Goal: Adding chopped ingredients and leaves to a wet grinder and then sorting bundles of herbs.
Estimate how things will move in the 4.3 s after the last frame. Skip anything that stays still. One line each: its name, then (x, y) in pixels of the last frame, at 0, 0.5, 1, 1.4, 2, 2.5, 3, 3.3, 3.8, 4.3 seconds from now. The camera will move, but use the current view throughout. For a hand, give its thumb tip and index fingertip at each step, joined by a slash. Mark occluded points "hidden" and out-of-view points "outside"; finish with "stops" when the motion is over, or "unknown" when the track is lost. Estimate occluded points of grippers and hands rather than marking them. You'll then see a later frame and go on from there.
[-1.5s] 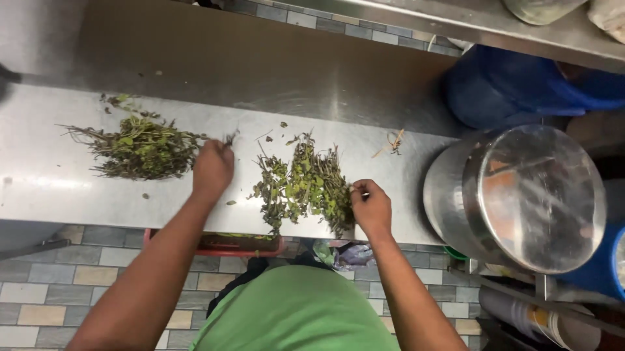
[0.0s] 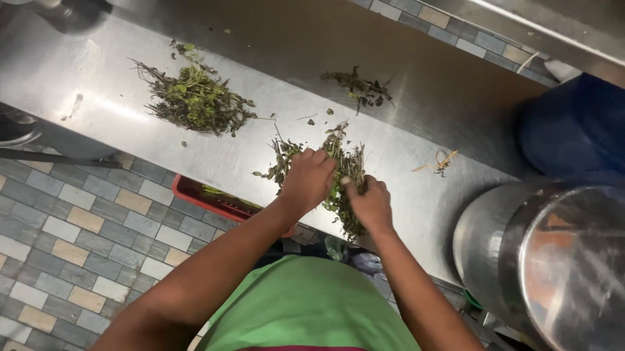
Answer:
bundle of leafy herb stems: (352, 193) (373, 206) (384, 210) (376, 214) (375, 216) (372, 210) (361, 208) (374, 217) (388, 219) (349, 211)
left hand: (330, 176)/(334, 167) (362, 192)/(361, 183) (380, 198)/(383, 186) (361, 188)/(367, 180) (357, 183)/(360, 177) (357, 193)/(355, 189) (337, 166)/(337, 161) (322, 132)/(319, 130) (337, 162)/(332, 149) (349, 197)/(353, 188)
right hand: (349, 184)/(365, 179) (375, 204)/(380, 188) (382, 206)/(376, 198) (373, 208)/(367, 199) (372, 214)/(374, 207) (372, 222)/(381, 197) (372, 231)/(374, 198) (386, 241)/(391, 208) (387, 228)/(399, 200) (368, 198)/(367, 185)

